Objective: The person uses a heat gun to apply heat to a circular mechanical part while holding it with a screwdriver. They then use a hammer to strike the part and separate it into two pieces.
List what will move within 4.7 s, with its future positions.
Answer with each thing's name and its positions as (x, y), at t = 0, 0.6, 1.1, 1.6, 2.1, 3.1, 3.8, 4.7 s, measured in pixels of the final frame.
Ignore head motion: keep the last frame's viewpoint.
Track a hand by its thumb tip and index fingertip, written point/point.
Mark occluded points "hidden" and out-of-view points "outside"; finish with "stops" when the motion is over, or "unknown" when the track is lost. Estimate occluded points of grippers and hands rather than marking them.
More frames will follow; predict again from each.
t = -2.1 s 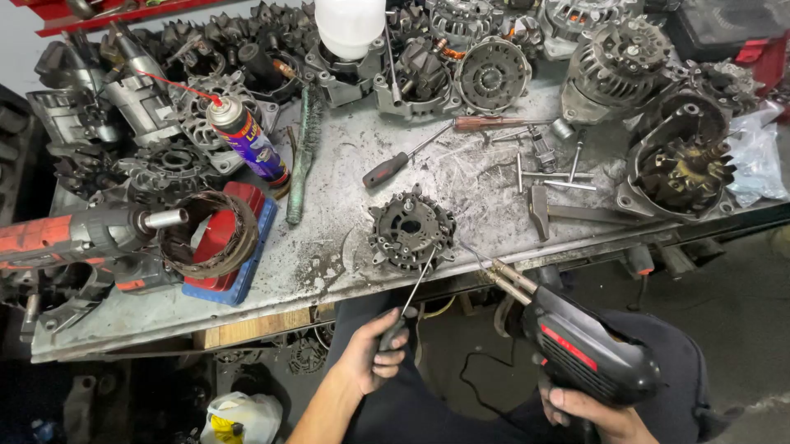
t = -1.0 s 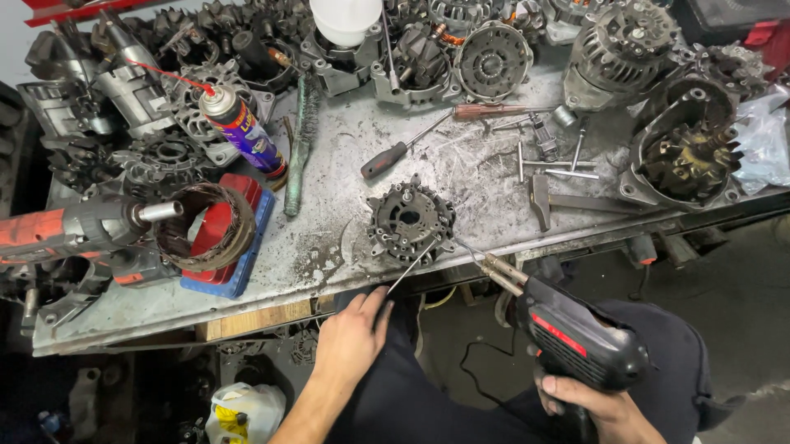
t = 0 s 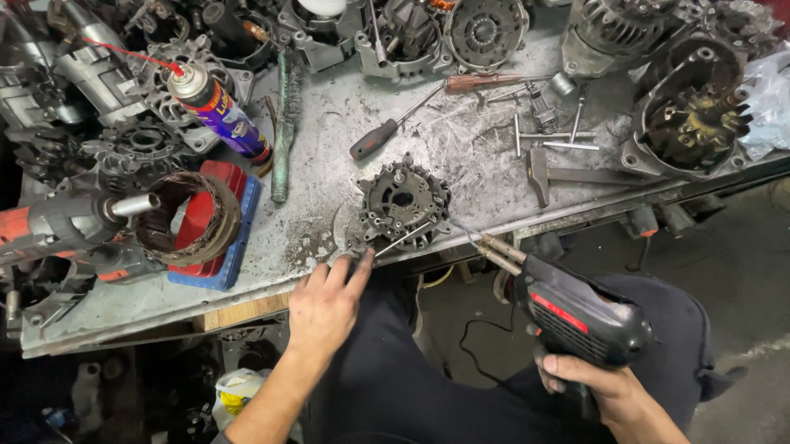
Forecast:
black soldering gun with red label: (578, 314) (578, 312) (575, 316) (561, 307) (578, 309) (602, 317) (594, 315) (587, 312)
long screwdriver with black handle: (373, 257) (382, 264) (379, 273) (379, 274) (377, 272) (376, 271) (389, 279) (356, 265)
left hand: (350, 281)/(367, 244) (383, 276)/(379, 256) (377, 293)/(370, 275) (378, 293)/(371, 275) (375, 292)/(368, 271) (371, 286)/(366, 267) (387, 287)/(394, 288) (368, 276)/(344, 272)
right hand: (552, 366)/(539, 337) (552, 364)/(539, 333) (548, 368)/(533, 337) (533, 356)/(518, 331) (560, 367)/(531, 335) (575, 375)/(542, 338) (569, 373)/(538, 338) (565, 374)/(535, 338)

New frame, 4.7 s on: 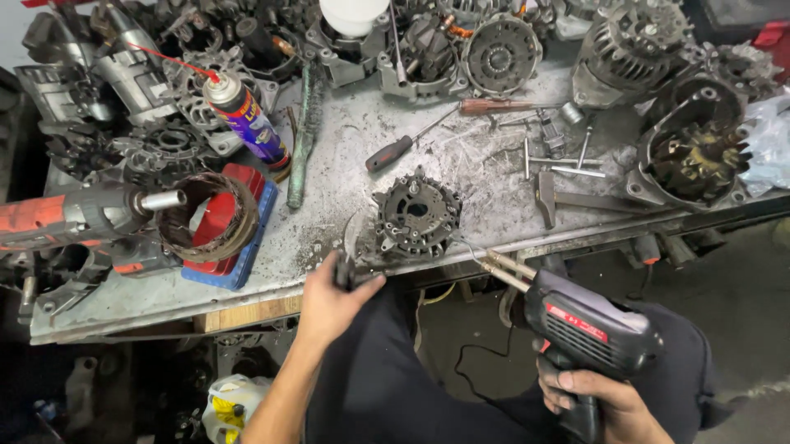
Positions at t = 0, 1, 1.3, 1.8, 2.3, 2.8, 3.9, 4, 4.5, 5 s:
black soldering gun with red label: (588, 326) (580, 329) (577, 329) (576, 309) (569, 303) (587, 297) (575, 310) (579, 307) (562, 301) (551, 295)
long screwdriver with black handle: (365, 271) (400, 231) (403, 232) (410, 229) stops
left hand: (376, 283)/(352, 278) (431, 261)/(381, 229) (436, 260)/(387, 235) (438, 258)/(391, 235) stops
right hand: (565, 385)/(537, 350) (549, 378)/(536, 351) (543, 379)/(532, 353) (556, 368)/(545, 316) (558, 368)/(552, 299) (560, 350)/(558, 345) (557, 378)/(542, 317) (561, 374)/(548, 327) (552, 371)/(533, 302) (554, 367)/(547, 325)

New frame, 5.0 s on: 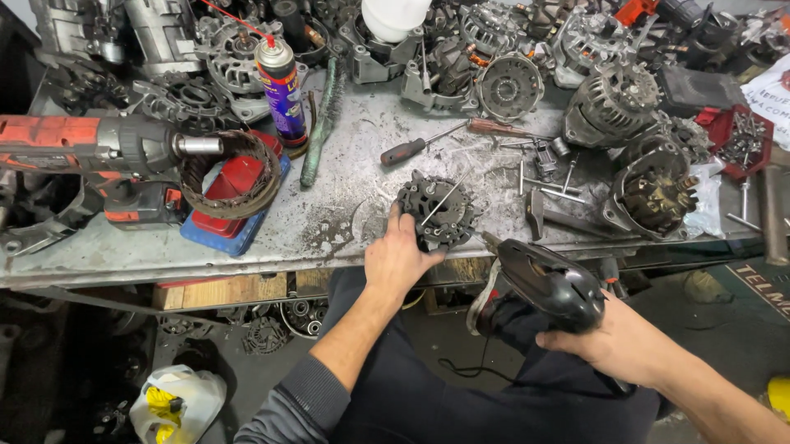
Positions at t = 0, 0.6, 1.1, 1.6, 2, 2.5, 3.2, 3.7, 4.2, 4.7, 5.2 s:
black soldering gun with red label: (549, 285) (560, 273) (572, 271) (572, 289) (561, 295) (559, 293) (574, 286) (571, 287) (562, 292) (560, 291) (554, 292)
long screwdriver with black handle: (421, 226) (418, 223) (400, 260) (406, 286) (415, 284) (416, 284) (391, 254) (390, 173) (430, 164) (449, 164) (458, 169)
left hand: (441, 254)/(403, 225) (440, 252)/(401, 224) (392, 276)/(389, 269) (400, 303)/(400, 300) (412, 301)/(410, 293) (413, 306)/(408, 288) (381, 276)/(370, 252) (409, 176)/(394, 157) (423, 116)/(428, 146) (443, 130)/(450, 154) (455, 139)/(458, 163)
right hand: (549, 343)/(542, 311) (548, 332)/(534, 305) (556, 323)/(549, 316) (549, 341)/(543, 331) (543, 346)/(535, 326) (539, 343)/(532, 317) (552, 335)/(544, 323) (555, 334)/(549, 320) (539, 338)/(535, 316) (539, 337)/(529, 318) (533, 340)/(526, 328)

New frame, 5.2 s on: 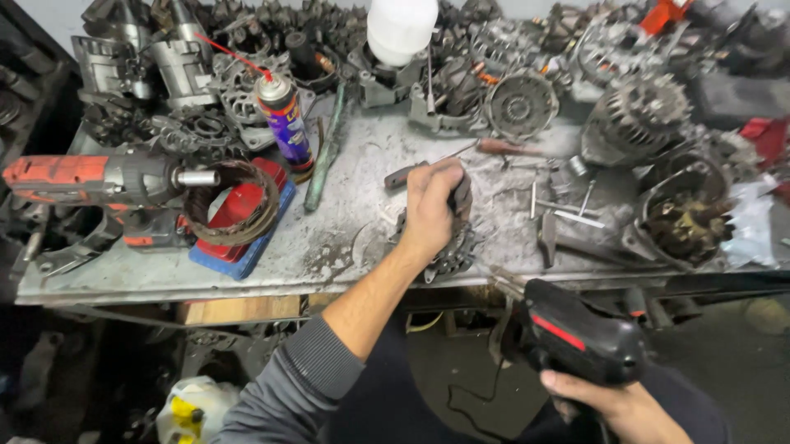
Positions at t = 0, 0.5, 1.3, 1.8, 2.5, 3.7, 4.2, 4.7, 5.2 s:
long screwdriver with black handle: (459, 203) (468, 223) (431, 224) (431, 236) (402, 224) (397, 253) (392, 248) (407, 237) (445, 212)
left hand: (455, 173)/(459, 197) (480, 194)/(469, 219) (425, 207)/(420, 220) (429, 230)/(428, 243) (377, 189)/(376, 203) (365, 226)/(368, 235) (351, 214)/(351, 231) (381, 201)/(384, 211) (477, 207)/(463, 232)
right hand: (553, 386)/(547, 370) (557, 384)/(553, 376) (558, 381)/(556, 373) (561, 383)/(554, 372) (573, 382)/(566, 376) (571, 374)/(561, 365) (562, 375)/(550, 366) stops

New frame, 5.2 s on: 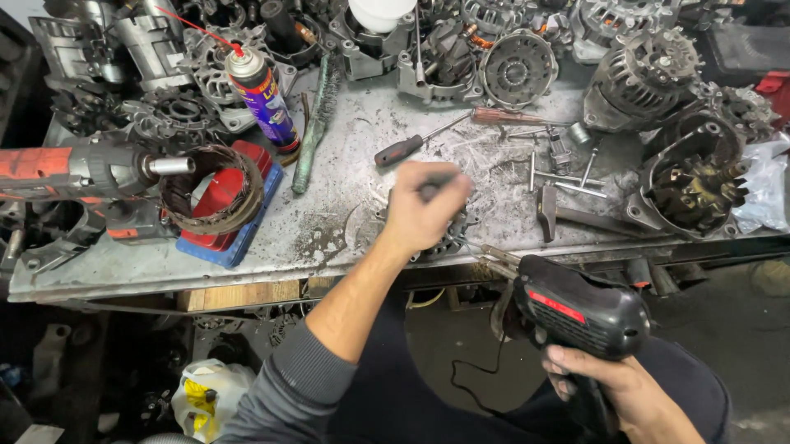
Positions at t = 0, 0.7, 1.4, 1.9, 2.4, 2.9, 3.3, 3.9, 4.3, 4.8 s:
black soldering gun with red label: (576, 307) (581, 309) (582, 313) (580, 309) (580, 308) (582, 308) (582, 309) (581, 313) (592, 322) (590, 308)
long screwdriver with black handle: (432, 194) (412, 177) (369, 281) (407, 317) (412, 315) (428, 304) (425, 314) (420, 313) (407, 305) (406, 308)
left hand: (467, 187)/(452, 215) (428, 138)/(430, 156) (347, 272)/(331, 258) (393, 352)/(357, 366) (409, 345)/(384, 366) (428, 323)/(437, 315) (422, 338)/(428, 326) (421, 333)/(423, 321) (399, 337)/(399, 300) (404, 327)/(405, 327)
right hand: (561, 358)/(550, 346) (561, 360)/(551, 344) (564, 363)/(550, 349) (561, 360)/(547, 350) (563, 360)/(550, 350) (565, 361)/(556, 351) (565, 362)/(554, 351) (563, 365)/(549, 350) (569, 380)/(558, 338) (570, 357)/(553, 324)

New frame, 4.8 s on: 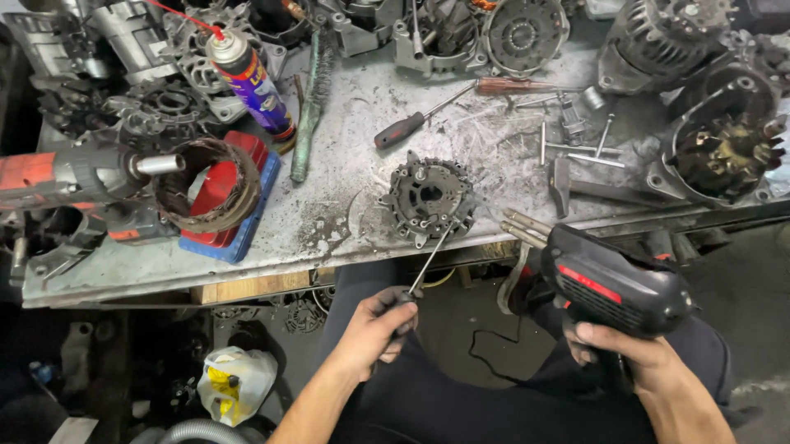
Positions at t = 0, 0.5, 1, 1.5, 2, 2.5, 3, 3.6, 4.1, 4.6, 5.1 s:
black soldering gun with red label: (607, 281) (616, 288) (613, 297) (609, 298) (604, 298) (604, 298) (607, 299) (606, 299) (602, 299) (609, 296) (613, 299)
long screwdriver with black handle: (412, 289) (417, 285) (426, 304) (405, 270) (421, 292) (420, 290) (420, 290) (409, 282) (402, 278) (410, 278) (433, 290)
left hand: (411, 308)/(413, 308) (416, 302)/(423, 295) (426, 322)/(429, 312) (410, 290)/(414, 276) (421, 314)/(425, 303) (422, 310)/(424, 299) (421, 315)/(423, 301) (401, 311)/(402, 275) (398, 300)/(396, 270) (405, 302)/(402, 275) (433, 306)/(432, 303)
right hand: (586, 333)/(568, 299) (594, 342)/(576, 312) (592, 350)/(572, 322) (589, 351)/(570, 319) (587, 350)/(569, 320) (587, 351)/(566, 322) (590, 353)/(568, 322) (589, 352)/(569, 323) (585, 352)/(566, 323) (592, 349)/(570, 320) (593, 352)/(569, 322)

